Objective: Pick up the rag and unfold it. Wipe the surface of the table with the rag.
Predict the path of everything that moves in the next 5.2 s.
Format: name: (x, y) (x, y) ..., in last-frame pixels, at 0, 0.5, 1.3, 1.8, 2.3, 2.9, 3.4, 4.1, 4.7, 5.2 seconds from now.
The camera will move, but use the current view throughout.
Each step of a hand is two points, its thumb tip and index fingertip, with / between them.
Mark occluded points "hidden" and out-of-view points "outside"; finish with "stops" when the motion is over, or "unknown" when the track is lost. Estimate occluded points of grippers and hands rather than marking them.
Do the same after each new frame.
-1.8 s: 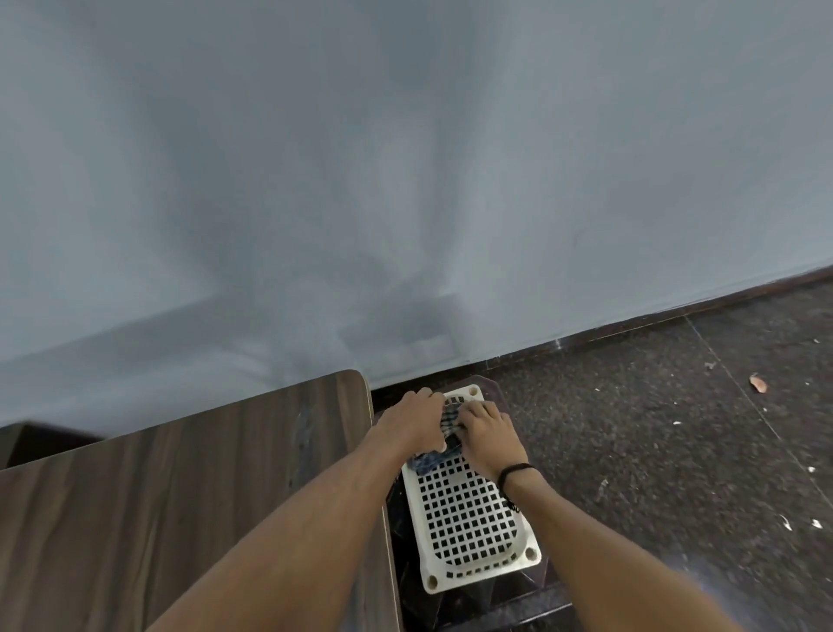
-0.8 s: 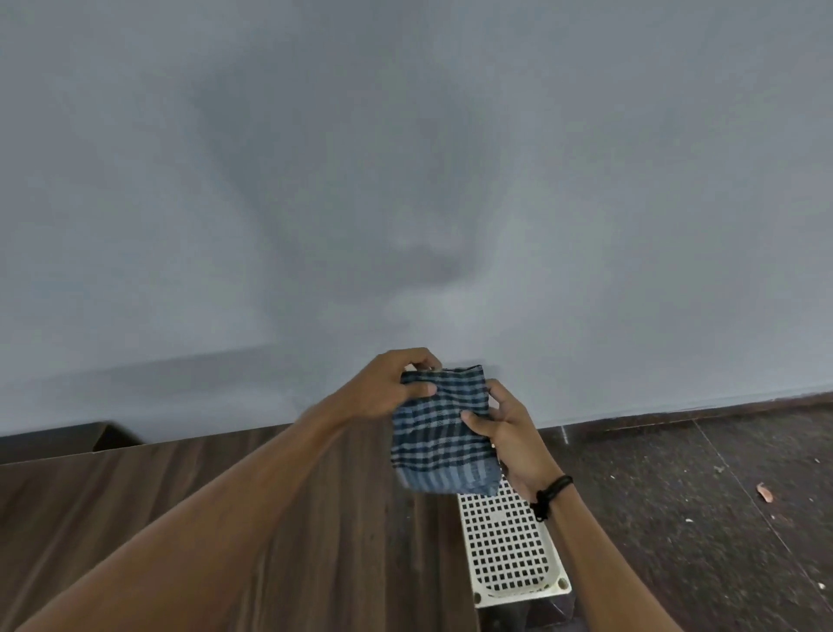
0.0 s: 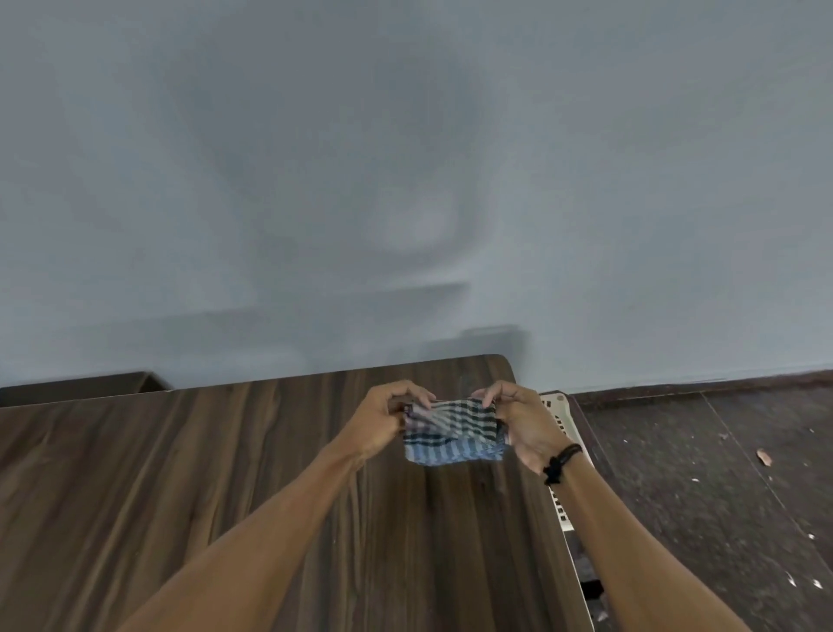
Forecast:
blue checkered rag: (454, 433) (475, 432) (456, 441) (465, 443) (483, 402) (469, 371) (492, 368) (480, 400) (493, 422) (512, 452)
left hand: (414, 425)/(426, 413) (434, 421)/(450, 416) (448, 452)/(450, 425) (418, 416)/(410, 385) (433, 454)/(412, 399) (434, 466)/(414, 403) (424, 482)/(412, 404) (427, 483)/(414, 404) (426, 483)/(413, 404) (432, 500)/(418, 418)
right hand: (490, 417)/(482, 409) (514, 424)/(506, 418) (471, 444)/(471, 438) (448, 470)/(435, 439) (473, 415)/(475, 384) (451, 381)/(455, 356) (477, 374)/(480, 352) (463, 411)/(467, 382) (473, 434)/(479, 403) (492, 459)/(500, 427)

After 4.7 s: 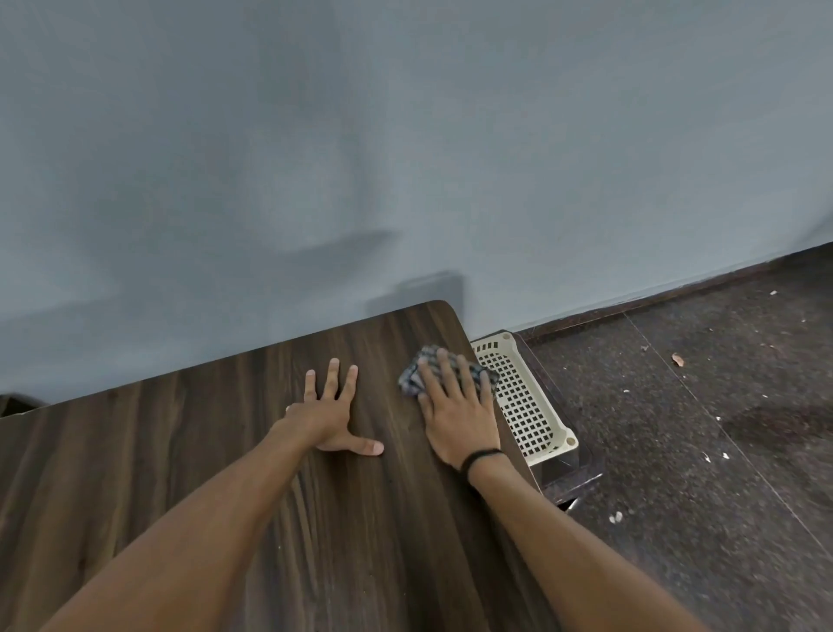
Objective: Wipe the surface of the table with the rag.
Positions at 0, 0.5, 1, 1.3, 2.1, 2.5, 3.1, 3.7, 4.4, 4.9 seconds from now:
blue checkered rag: (445, 373) (471, 401) (482, 436) (490, 455) (473, 466) (507, 470) (522, 489) (543, 561) outside outside
left hand: (380, 454)/(352, 370) (390, 473)/(361, 385) (397, 506)/(373, 406) (405, 537)/(376, 422) (405, 538)/(377, 421) (408, 580)/(381, 452) (405, 587)/(379, 454) outside/(391, 515) outside/(390, 519) outside/(390, 527)
right hand: (425, 390)/(427, 356) (450, 413)/(454, 377) (464, 450)/(463, 411) (474, 472)/(471, 429) (453, 488)/(448, 443) (486, 489)/(481, 445) (502, 509)/(499, 461) (519, 587)/(515, 519) outside/(504, 597) outside

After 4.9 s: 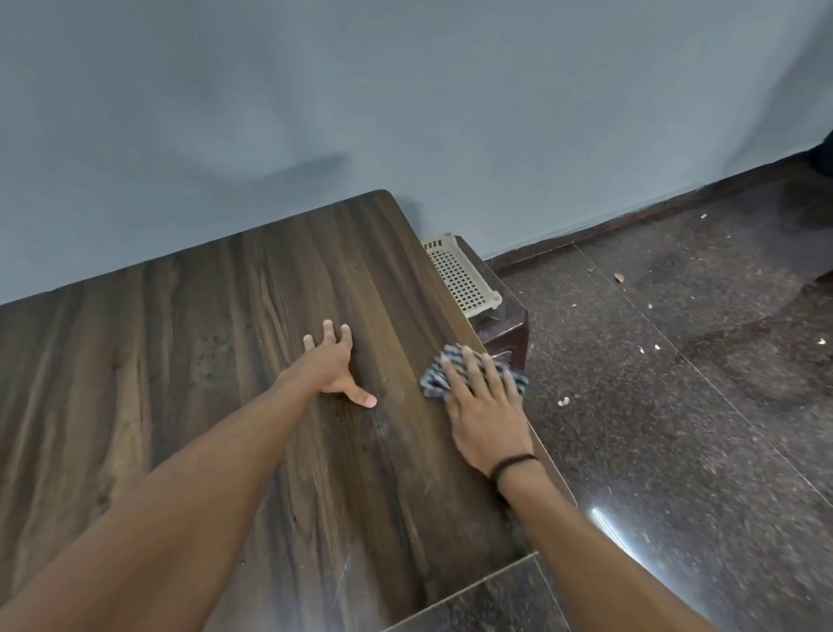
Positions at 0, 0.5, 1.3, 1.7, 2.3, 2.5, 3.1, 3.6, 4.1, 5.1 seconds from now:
blue checkered rag: (471, 374) (484, 417) (515, 496) (493, 467) (462, 514) (487, 459) (449, 413) (462, 395) (429, 378) (383, 363)
left hand: (372, 405)/(341, 324) (373, 406)/(341, 328) (373, 405)/(340, 328) (350, 434)/(325, 348) (340, 444)/(325, 349) (339, 445)/(322, 350) (339, 445)/(321, 353) (341, 442)/(321, 352) (340, 443)/(321, 352) (317, 420)/(303, 336)
right hand: (451, 392)/(449, 358) (468, 433)/(462, 395) (499, 526)/(492, 475) (474, 495)/(474, 448) (449, 547)/(439, 494) (468, 486)/(462, 442) (427, 439)/(421, 401) (442, 414)/(439, 378) (412, 389)/(404, 358) (368, 377)/(357, 347)

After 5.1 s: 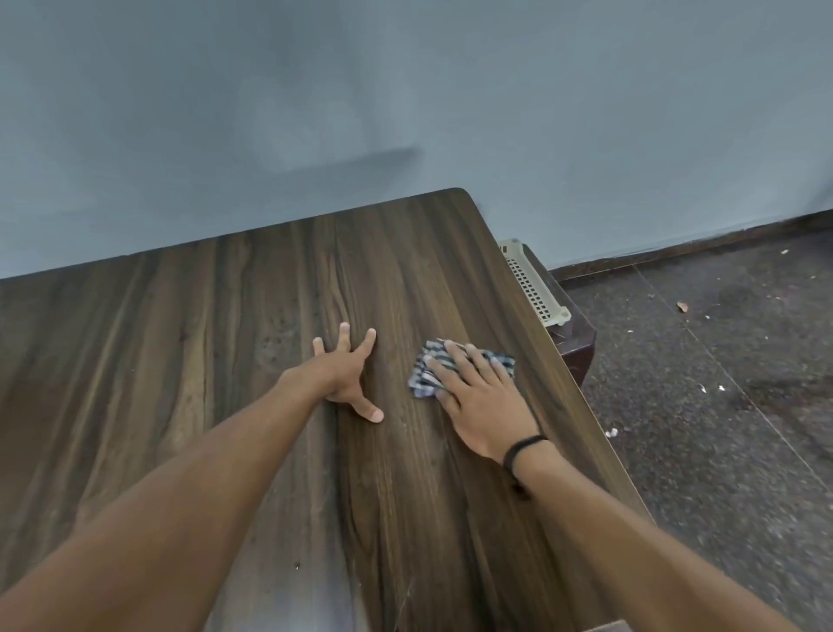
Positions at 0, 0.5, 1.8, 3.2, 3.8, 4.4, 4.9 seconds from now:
blue checkered rag: (458, 370) (436, 334) (437, 248) (398, 205) (388, 219) (382, 217) (375, 225)
left hand: (380, 422)/(371, 330) (359, 369)/(340, 285) (362, 322)/(351, 253) (364, 296)/(345, 238) (363, 297)/(347, 239) (325, 290)/(317, 231) (327, 291)/(319, 232)
right hand: (441, 384)/(431, 350) (418, 346)/(413, 314) (419, 258)/(419, 235) (382, 211)/(383, 193) (376, 226)/(372, 207) (369, 221)/(366, 204) (361, 231)/(357, 212)

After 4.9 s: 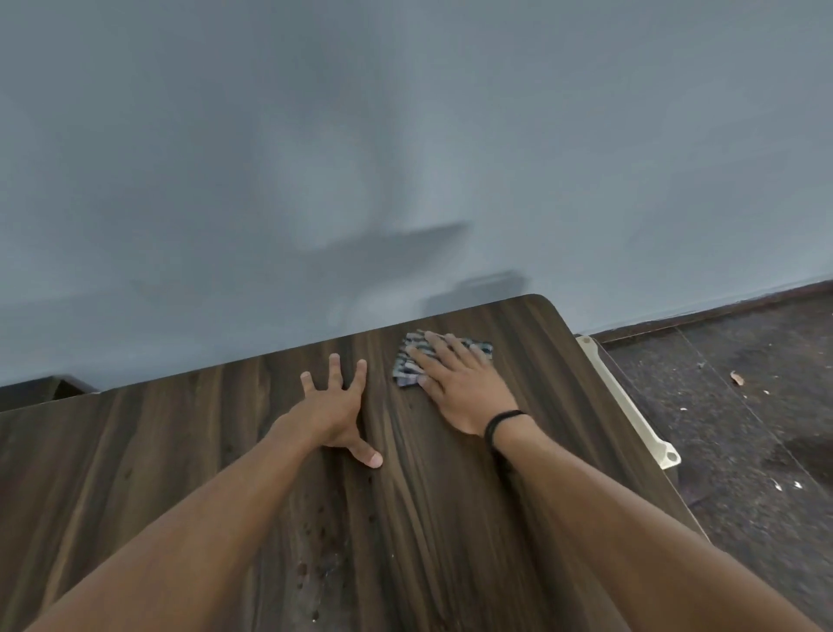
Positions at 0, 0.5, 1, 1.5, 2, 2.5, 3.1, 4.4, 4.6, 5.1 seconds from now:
blue checkered rag: (440, 358) (451, 391) (457, 402) (474, 410) (470, 458) (491, 476) (526, 607) outside outside outside
left hand: (380, 465)/(361, 361) (378, 464)/(361, 361) (379, 464)/(359, 364) (382, 492)/(360, 383) (388, 491)/(362, 383) outside/(400, 473) outside/(383, 526) outside outside outside
right hand: (423, 369)/(415, 338) (433, 402)/(426, 365) (436, 417)/(429, 379) (456, 426)/(449, 386) (452, 479)/(443, 433) (470, 501)/(461, 452) outside/(481, 573) outside outside outside

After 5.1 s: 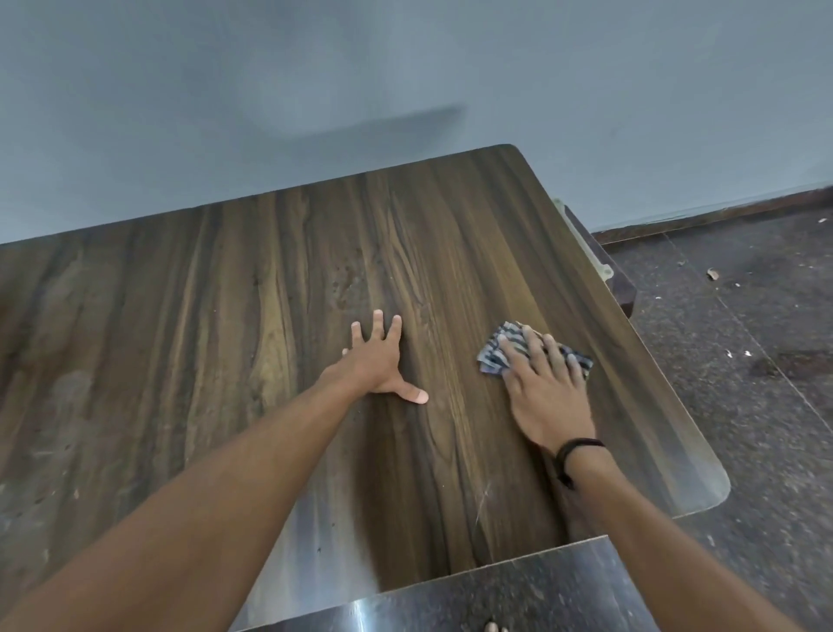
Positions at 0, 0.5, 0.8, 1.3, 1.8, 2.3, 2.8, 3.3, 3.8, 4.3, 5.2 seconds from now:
blue checkered rag: (531, 353) (531, 393) (530, 399) (568, 453) (541, 504) (515, 507) (478, 498) (475, 406) (454, 360) (434, 318) (428, 225)
left hand: (426, 405)/(395, 316) (416, 450)/(402, 342) (416, 452)/(402, 342) (416, 451)/(402, 342) (416, 453)/(401, 343) (416, 453)/(401, 343) (415, 419)/(392, 321) (375, 381)/(352, 298) (374, 381)/(354, 297) (372, 383)/(354, 298) (347, 269)/(327, 211)
right hand: (511, 371)/(504, 338) (512, 412)/(500, 376) (512, 420)/(504, 382) (552, 476)/(538, 433) (528, 535)/(508, 486) (499, 536)/(482, 487) (461, 525)/(452, 475) (454, 434)/(449, 397) (436, 379)/(429, 345) (421, 330)/(410, 308) (411, 234)/(408, 213)

